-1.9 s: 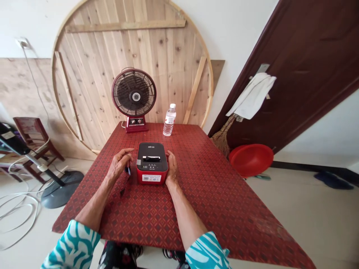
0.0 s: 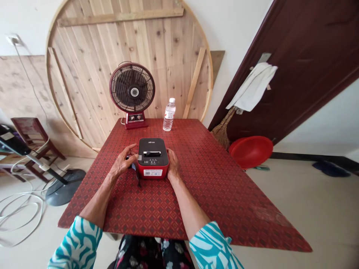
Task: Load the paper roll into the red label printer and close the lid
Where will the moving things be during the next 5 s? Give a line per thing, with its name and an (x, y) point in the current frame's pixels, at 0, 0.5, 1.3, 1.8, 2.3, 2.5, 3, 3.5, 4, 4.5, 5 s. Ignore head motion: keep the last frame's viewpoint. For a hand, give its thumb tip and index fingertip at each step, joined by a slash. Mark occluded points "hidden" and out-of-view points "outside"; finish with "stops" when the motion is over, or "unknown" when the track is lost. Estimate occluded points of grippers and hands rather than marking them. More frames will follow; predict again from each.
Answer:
black paper roll with white core: hidden hidden hidden hidden (151, 152) (151, 152) (151, 152) (152, 151) (154, 148) (129, 145) (133, 144)
left hand: (137, 155)/(137, 145) (138, 156)/(138, 144) (139, 156)/(139, 143) (141, 157)/(144, 153) (140, 158)/(145, 153) (140, 159)/(144, 154) (148, 145)/(151, 147) (152, 154)/(154, 153) (150, 151)/(154, 146) (129, 145)/(126, 142) (124, 159)/(123, 156)

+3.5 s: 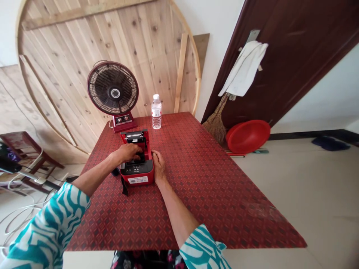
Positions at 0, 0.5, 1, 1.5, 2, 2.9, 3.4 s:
black paper roll with white core: (138, 156) (137, 155) (113, 153) stops
black paper roll with white core: (116, 171) (116, 171) (116, 171) (116, 171) (103, 176) (136, 156) (134, 160)
left hand: (139, 159)/(142, 158) (134, 157)/(139, 151) (115, 152)/(113, 149) (110, 169)/(110, 164) (105, 177)/(106, 167) (136, 156)/(141, 153) (138, 154)/(140, 161)

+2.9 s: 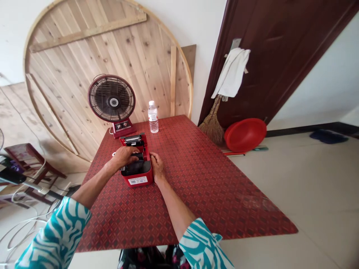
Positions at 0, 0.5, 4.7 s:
left hand: (135, 159)/(140, 155) (137, 156)/(139, 163) (140, 162)/(141, 162)

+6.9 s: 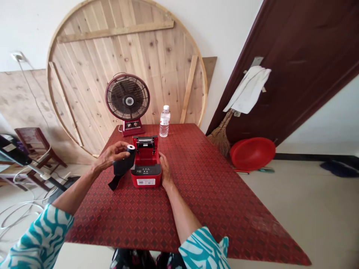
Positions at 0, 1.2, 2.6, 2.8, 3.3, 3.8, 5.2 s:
black paper roll with white core: (130, 153) (147, 164) hidden hidden hidden hidden (143, 157)
black paper roll with white core: (118, 171) (118, 171) (124, 163) stops
left hand: (130, 153)/(132, 147) (150, 162)/(152, 164) (123, 165)/(124, 159) (126, 165)/(125, 158) (134, 165)/(132, 156) (135, 168)/(133, 162) (144, 160)/(148, 160)
right hand: (161, 157)/(158, 153) (161, 138)/(157, 136) (165, 157)/(160, 152) (164, 157)/(159, 153) stops

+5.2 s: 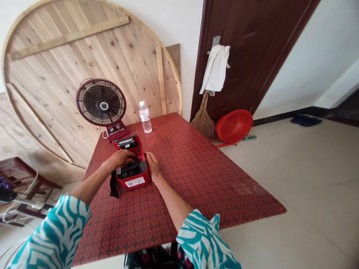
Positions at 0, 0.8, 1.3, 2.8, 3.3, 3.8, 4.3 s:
black paper roll with white core: (130, 160) (105, 151) (116, 160) (113, 159) stops
black paper roll with white core: (113, 173) (113, 173) (113, 173) (130, 161) (131, 168) hidden hidden
left hand: (132, 163)/(135, 161) (107, 154)/(106, 146) (117, 162)/(115, 159) (134, 162)/(137, 161) (130, 168)/(134, 168) (116, 170)/(121, 166) (114, 172)/(116, 166)
right hand: (148, 155)/(143, 153) (147, 156)/(144, 154) (148, 156)/(144, 154) (147, 156)/(143, 154) (139, 133)/(135, 132) (148, 155)/(141, 159) (149, 156)/(143, 156)

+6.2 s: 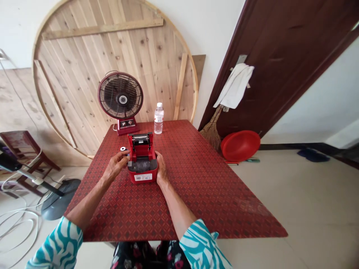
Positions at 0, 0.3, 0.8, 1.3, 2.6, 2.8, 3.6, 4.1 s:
black paper roll with white core: (123, 150) (123, 150) (123, 150) hidden (121, 146) (139, 152) (143, 157) (144, 162)
black paper roll with white core: (142, 158) (142, 157) (142, 156) (122, 144) (125, 160) stops
left hand: (130, 157)/(131, 152) (143, 155)/(147, 156) (142, 159)/(145, 160) (121, 146)/(119, 138) (121, 147)/(123, 143) (138, 154)/(139, 148) (143, 156)/(146, 156) (144, 170)/(147, 167)
right hand: (159, 156)/(154, 151) (159, 156)/(154, 152) (158, 155)/(154, 151) (158, 155)/(154, 151) (158, 155)/(154, 151) (157, 155)/(154, 151) (158, 153)/(155, 149) (158, 134)/(151, 133)

